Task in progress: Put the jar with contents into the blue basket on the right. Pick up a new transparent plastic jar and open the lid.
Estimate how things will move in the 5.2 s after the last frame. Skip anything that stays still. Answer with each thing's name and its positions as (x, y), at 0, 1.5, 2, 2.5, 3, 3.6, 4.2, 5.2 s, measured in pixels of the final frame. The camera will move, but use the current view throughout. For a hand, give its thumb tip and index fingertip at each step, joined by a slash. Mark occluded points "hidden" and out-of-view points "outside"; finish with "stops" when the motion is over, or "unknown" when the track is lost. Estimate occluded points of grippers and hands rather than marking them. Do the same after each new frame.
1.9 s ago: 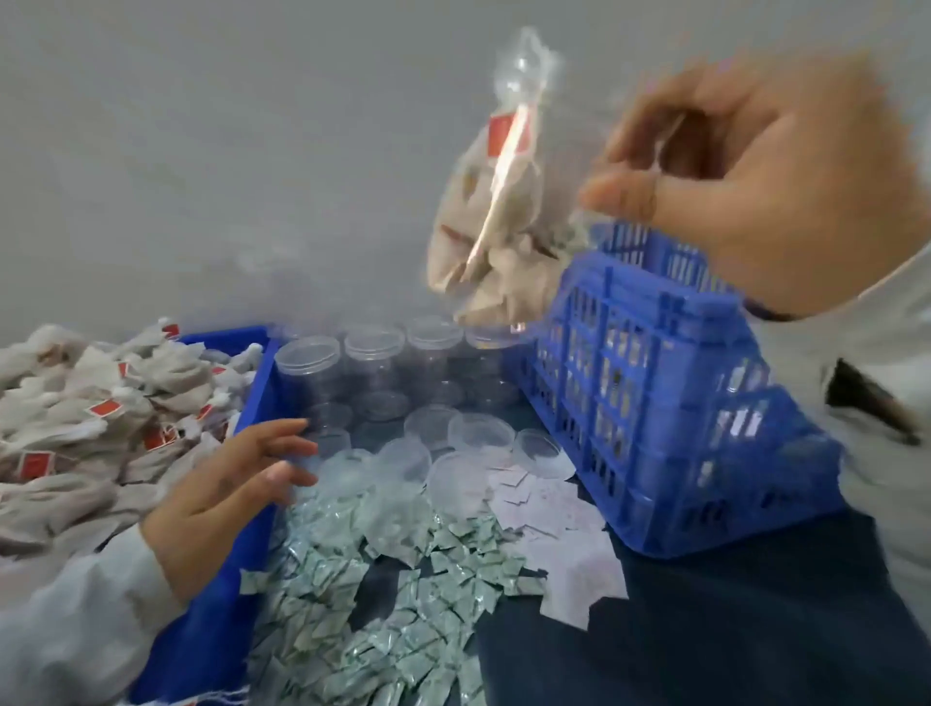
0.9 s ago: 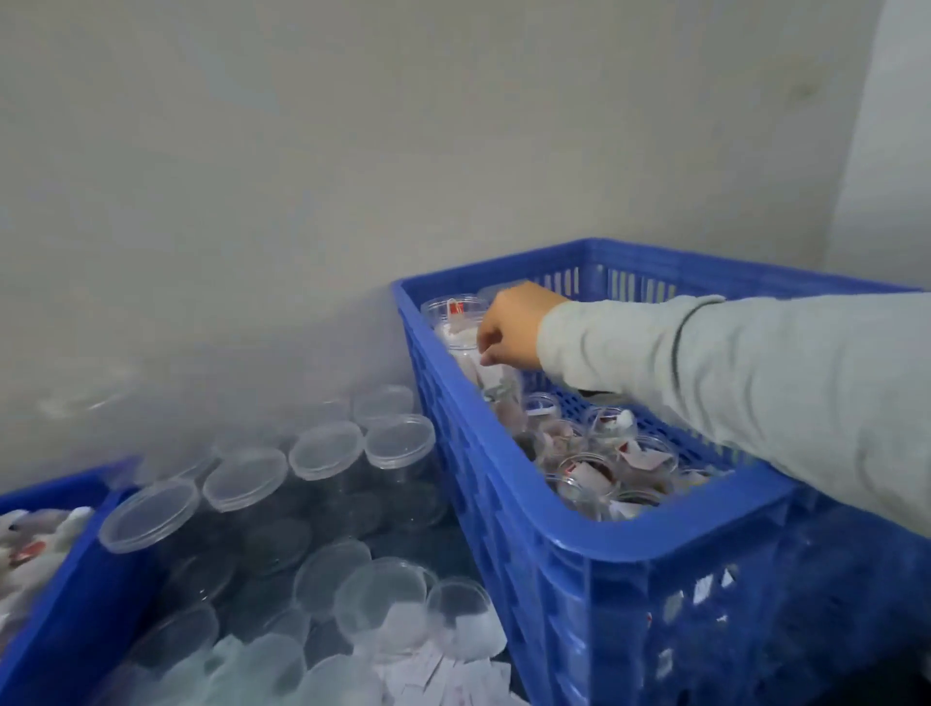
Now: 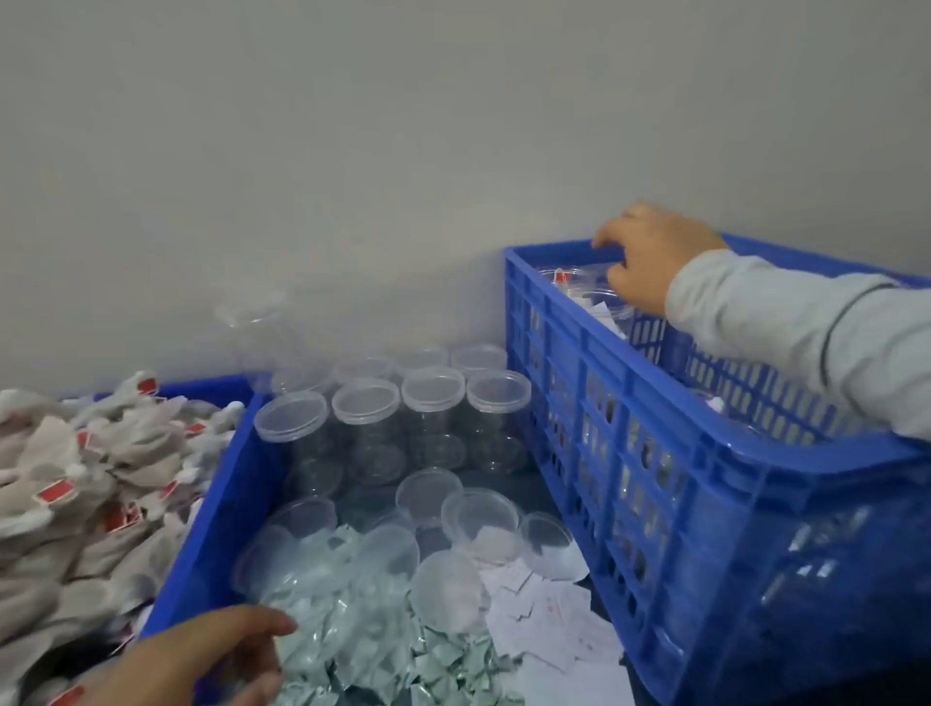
clear plastic jar: (499, 426) (472, 408) (254, 642) (326, 632) (403, 576) (457, 549) (451, 527) (372, 593)
clear plastic lid: (499, 389) (455, 362) (184, 642) (246, 643) (290, 674) (368, 580) (239, 639) hidden

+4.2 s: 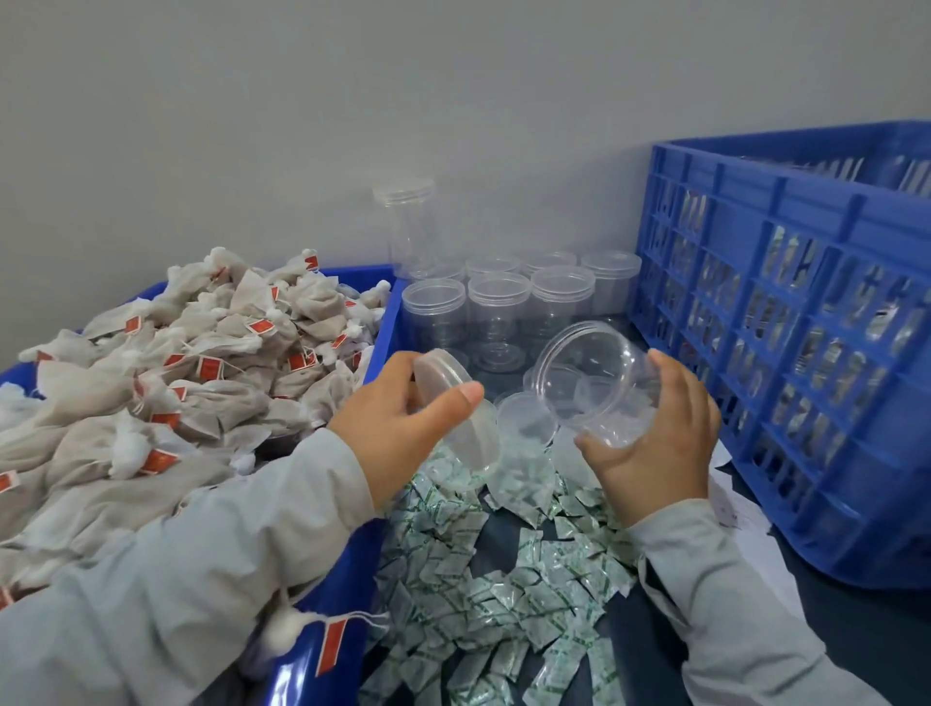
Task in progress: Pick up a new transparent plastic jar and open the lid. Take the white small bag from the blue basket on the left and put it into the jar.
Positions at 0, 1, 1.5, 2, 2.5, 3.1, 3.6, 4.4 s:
clear plastic jar: (599, 390) (524, 433) (488, 463) (477, 470) (472, 475) (476, 469) (467, 482) (478, 473)
small white cloth bag: hidden hidden hidden (334, 339) (453, 441) (484, 496) (476, 506) (484, 498)
left hand: (473, 398)/(451, 378) (277, 391)/(285, 361) (321, 449)/(283, 409) (331, 326)/(322, 315) (462, 457)/(466, 423) (309, 414)/(321, 397) (333, 420)/(326, 383) (379, 356)/(403, 344)
right hand: (576, 434)/(644, 350) (490, 498)/(548, 386) (459, 538)/(503, 405) (446, 560)/(488, 421) (435, 563)/(462, 435) (444, 566)/(488, 423) (438, 578)/(477, 432) (440, 565)/(485, 424)

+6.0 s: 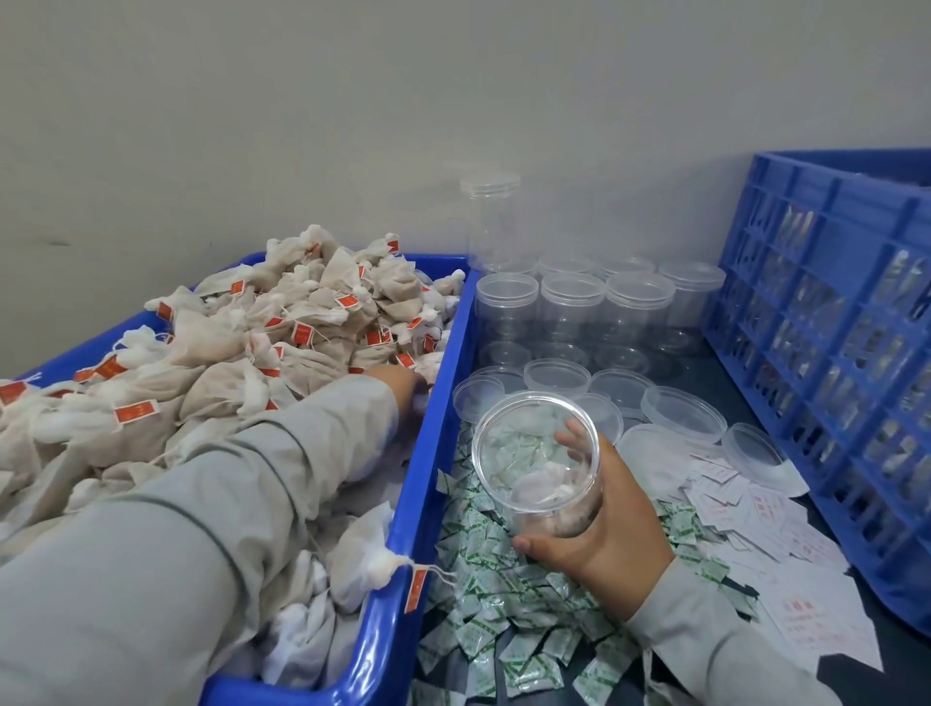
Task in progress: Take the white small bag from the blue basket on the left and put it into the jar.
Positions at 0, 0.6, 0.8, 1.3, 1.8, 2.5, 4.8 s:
small white cloth bag: hidden (492, 342) (526, 422) (519, 478) (524, 479) (522, 479) hidden
small white cloth bag: hidden hidden hidden hidden hidden (381, 385) (531, 497)
left hand: (412, 396)/(415, 386) (495, 329)/(497, 322) (555, 416)/(550, 390) (528, 439)/(545, 422) (395, 436)/(420, 397) (400, 363)/(400, 362) (397, 419)/(386, 410)
right hand: (504, 552)/(544, 426) (502, 554)/(545, 429) (499, 544)/(524, 433) (502, 547)/(527, 428) (503, 561)/(541, 432) (502, 560)/(544, 429) (491, 557)/(529, 433)

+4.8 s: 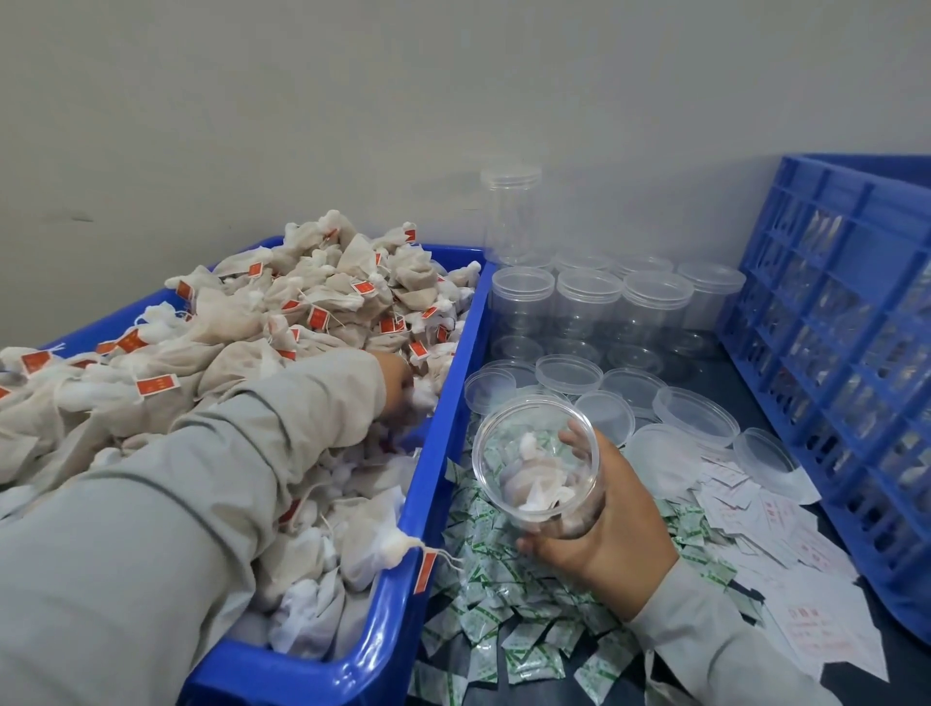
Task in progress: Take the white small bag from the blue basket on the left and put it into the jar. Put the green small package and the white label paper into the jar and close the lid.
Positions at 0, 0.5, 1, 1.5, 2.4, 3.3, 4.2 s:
clear plastic jar: (541, 470) (543, 467) (551, 463) (563, 460) (522, 383) (552, 444) (557, 447)
small white cloth bag: hidden (507, 319) (569, 419) (578, 451) (533, 356) (573, 446) (583, 436)
small green packet: hidden hidden hidden hidden (594, 534) (596, 449) hidden
left hand: (409, 407)/(398, 398) (502, 329)/(510, 313) (557, 421)/(572, 401) (583, 412)/(600, 312) (580, 368)/(518, 309) (580, 508)/(573, 384) (590, 492)/(573, 368)
right hand: (499, 546)/(542, 426) (511, 544)/(547, 424) (512, 533)/(541, 421) (529, 533)/(552, 438) (584, 532)/(544, 513) (612, 440)/(605, 403) (742, 534)/(733, 509)

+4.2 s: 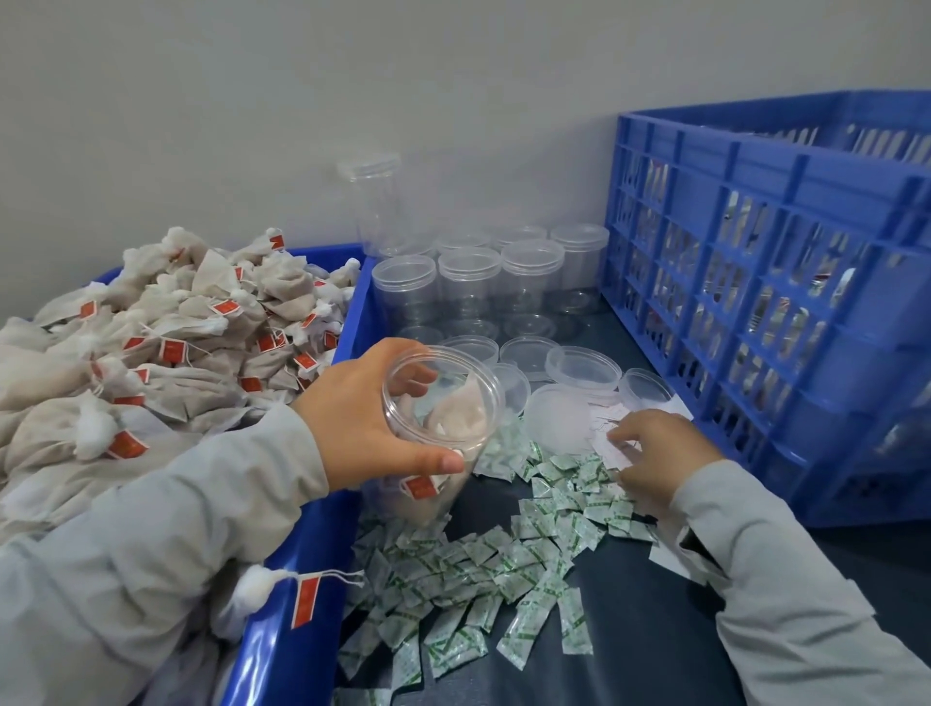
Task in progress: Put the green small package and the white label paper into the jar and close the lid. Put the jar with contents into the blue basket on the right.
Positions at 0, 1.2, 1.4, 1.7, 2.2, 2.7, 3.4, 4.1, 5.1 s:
clear plastic jar: (433, 434) (440, 434) (440, 436) (441, 432) (440, 392) (441, 437) outside hidden (784, 219)
white paper label: (617, 445) (495, 384) (450, 409) (466, 406) (423, 349) (441, 406) hidden hidden hidden
left hand: (464, 471)/(442, 350) (467, 485)/(449, 356) (465, 485)/(450, 356) (465, 489)/(450, 358) (468, 401)/(435, 308) (471, 480)/(458, 337) (382, 343)/(413, 345) unknown
right hand: (634, 467)/(626, 447) (524, 386)/(531, 397) (463, 394)/(476, 401) (534, 367)/(534, 371) (527, 427)/(512, 389) (465, 448)/(479, 437) outside unknown

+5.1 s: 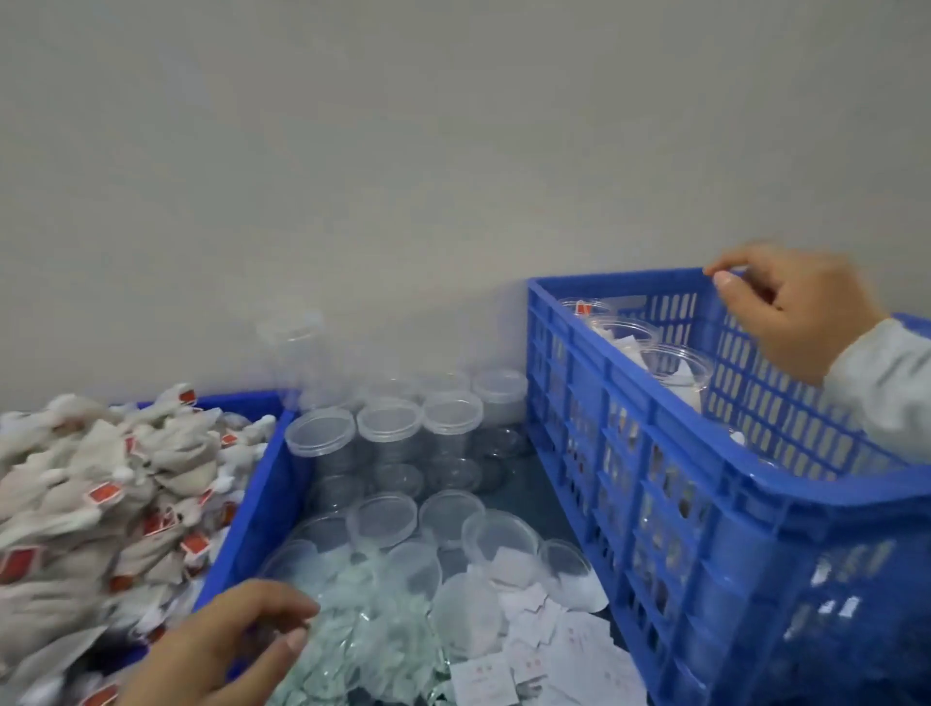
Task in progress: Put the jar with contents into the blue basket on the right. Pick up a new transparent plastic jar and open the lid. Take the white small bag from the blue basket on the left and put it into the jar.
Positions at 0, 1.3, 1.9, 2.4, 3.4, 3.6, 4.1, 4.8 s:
clear plastic jar: (298, 361) (298, 354) (314, 503) outside (502, 547) (506, 545) (455, 567) outside
clear plastic lid: (291, 325) (286, 322) (294, 437) (348, 626) (331, 606) (324, 539) (317, 664) hidden

